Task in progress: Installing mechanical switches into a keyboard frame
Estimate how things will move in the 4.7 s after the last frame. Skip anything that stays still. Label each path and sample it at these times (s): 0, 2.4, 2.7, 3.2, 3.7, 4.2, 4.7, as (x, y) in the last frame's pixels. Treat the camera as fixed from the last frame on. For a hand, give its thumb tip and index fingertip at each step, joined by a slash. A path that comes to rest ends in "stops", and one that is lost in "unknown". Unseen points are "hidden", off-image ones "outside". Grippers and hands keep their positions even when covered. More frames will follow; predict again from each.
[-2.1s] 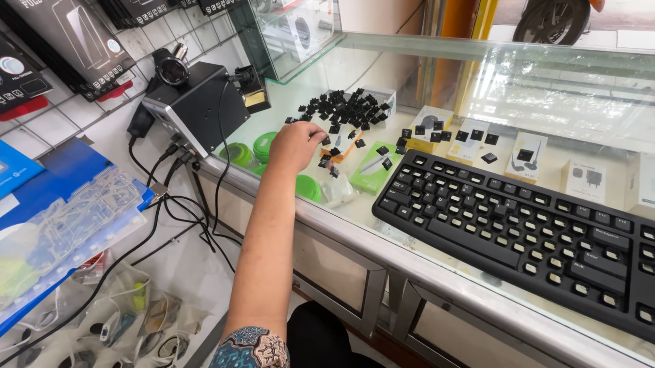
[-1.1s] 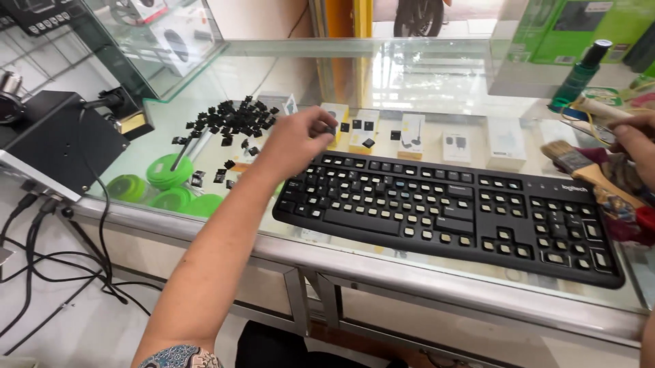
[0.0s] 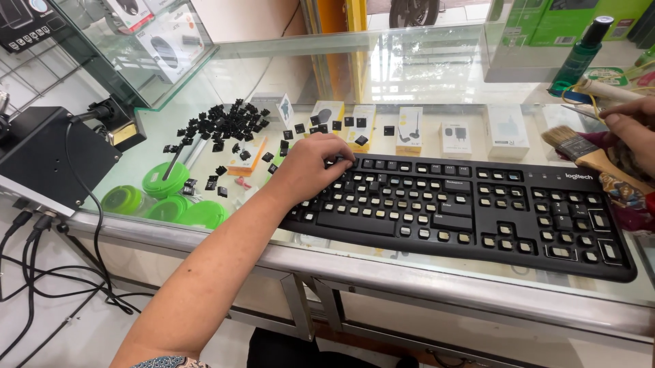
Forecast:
black keycap: hidden (188, 139) (254, 146) (481, 198) (547, 212) stops
left hand: (348, 163)/(350, 165) (180, 137)/(184, 133) (251, 152)/(261, 141) (471, 208)/(492, 198) (537, 209)/(554, 215) (544, 212)/(546, 208) (541, 215)/(544, 211)
right hand: (611, 118)/(601, 116) (518, 137)/(517, 141) (535, 141)/(541, 146) (570, 126)/(567, 125) (572, 125)/(569, 127) (579, 128)/(572, 132) (575, 130)/(568, 133)

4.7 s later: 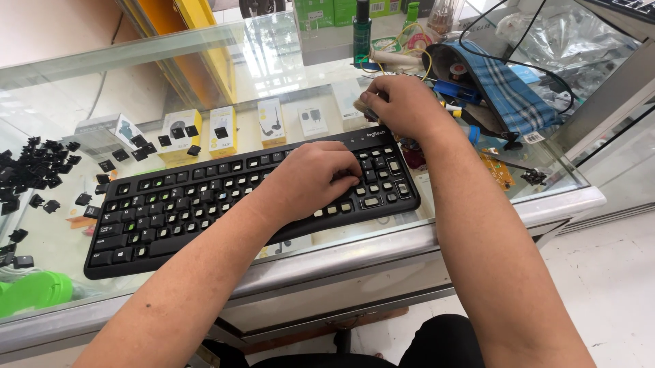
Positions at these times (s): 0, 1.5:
left hand: (355, 178)/(356, 174) (131, 169)/(143, 172)

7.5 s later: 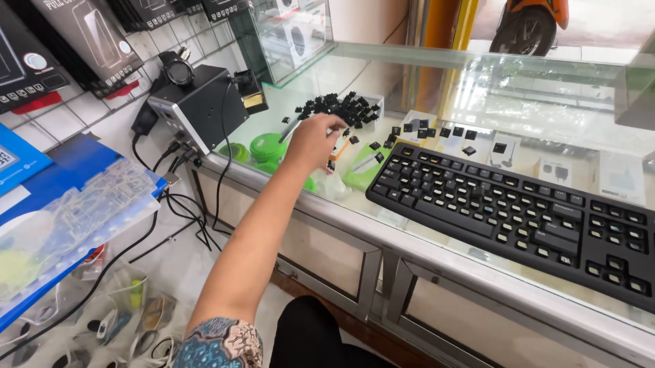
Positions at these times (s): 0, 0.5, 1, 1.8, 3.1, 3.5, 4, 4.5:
black keycap: (337, 127) (340, 122) (382, 152) (455, 152) (445, 150) (430, 145) (430, 156) (427, 155)
left hand: (337, 135)/(346, 127) (341, 135)/(342, 123) (384, 166)/(386, 153) (446, 153)/(467, 152) (435, 147)/(463, 152) (431, 150)/(439, 147) (428, 160)/(434, 157) (422, 156)/(430, 154)

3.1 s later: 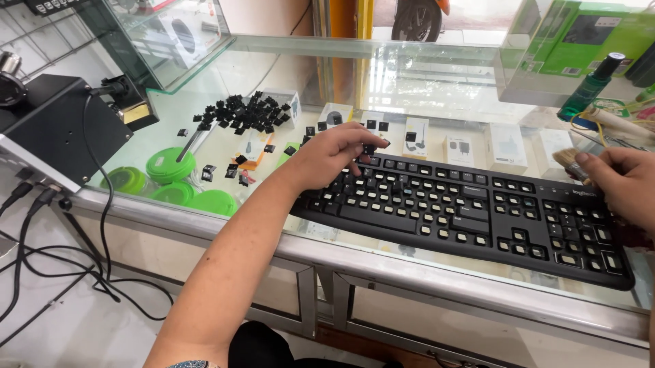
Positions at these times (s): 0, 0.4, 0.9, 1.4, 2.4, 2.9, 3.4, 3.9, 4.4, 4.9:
black keycap: (368, 148) (353, 144) (355, 154) (352, 153) (373, 168) (377, 171) hidden hidden hidden hidden
left hand: (358, 146)/(385, 148) (355, 149)/(362, 145) (353, 158)/(359, 154) (347, 155)/(355, 152) (372, 170)/(374, 170) (375, 173)/(375, 174) (377, 174)/(374, 178) (343, 129)/(348, 129) (278, 186)/(288, 184) (209, 130)/(232, 117)
right hand: (580, 152)/(597, 185) (580, 152)/(599, 183) (582, 152)/(601, 185) (578, 154)/(597, 184) (575, 156)/(591, 186) (576, 155)/(590, 185) (570, 157)/(594, 190) (561, 167)/(578, 195) (549, 155)/(565, 168) (481, 140)/(490, 142)

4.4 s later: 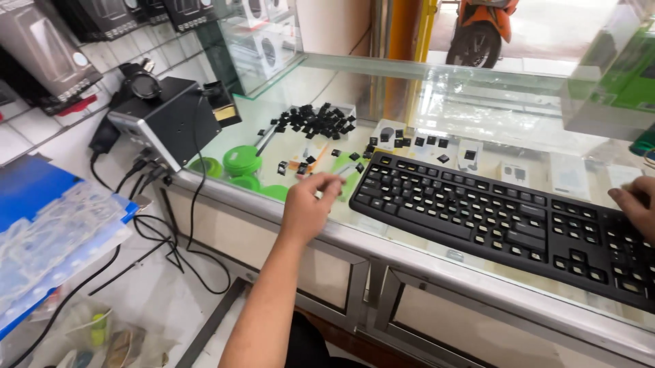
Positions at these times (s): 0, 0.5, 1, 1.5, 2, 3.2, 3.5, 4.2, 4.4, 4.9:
black keycap: hidden hidden hidden (301, 126) (307, 143) (489, 162) (494, 160) stops
left hand: (337, 184)/(345, 184) (281, 131)/(300, 122) (300, 134)/(303, 135) (302, 128)/(304, 129) (305, 148)/(320, 141) (485, 168)/(490, 156) (506, 141)/(498, 129) (321, 139)/(321, 137) (322, 140)/(328, 135) (325, 130)/(327, 134)
right hand: (608, 188)/(625, 203) (534, 165)/(542, 169) (533, 161)/(537, 164) (542, 161)/(545, 166) (545, 161)/(544, 166) (577, 179)/(571, 172) (583, 172)/(578, 176) (559, 170)/(557, 174) (557, 170)/(555, 175) (563, 167)/(562, 177)

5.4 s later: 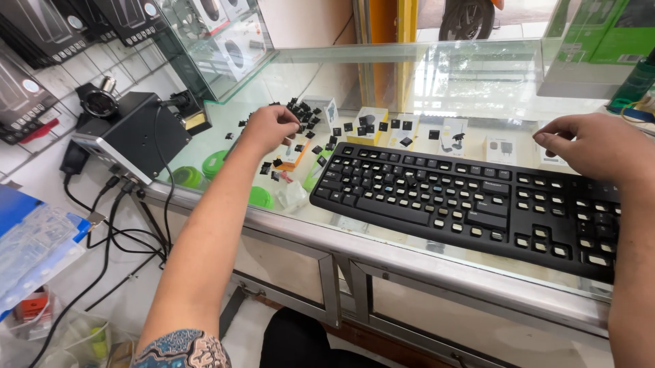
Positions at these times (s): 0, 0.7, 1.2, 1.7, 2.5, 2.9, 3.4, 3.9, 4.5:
black keycap: (290, 120) (290, 124) (290, 125) (293, 129) (302, 142) (382, 153) (474, 207) (472, 211) (469, 212)
left hand: (295, 127)/(298, 127) (287, 129)/(293, 116) (284, 126)/(289, 117) (285, 127)/(289, 120) (301, 143)/(310, 132) (381, 162)/(386, 150) (470, 212)/(479, 202) (468, 214)/(476, 209) (464, 211)/(470, 211)

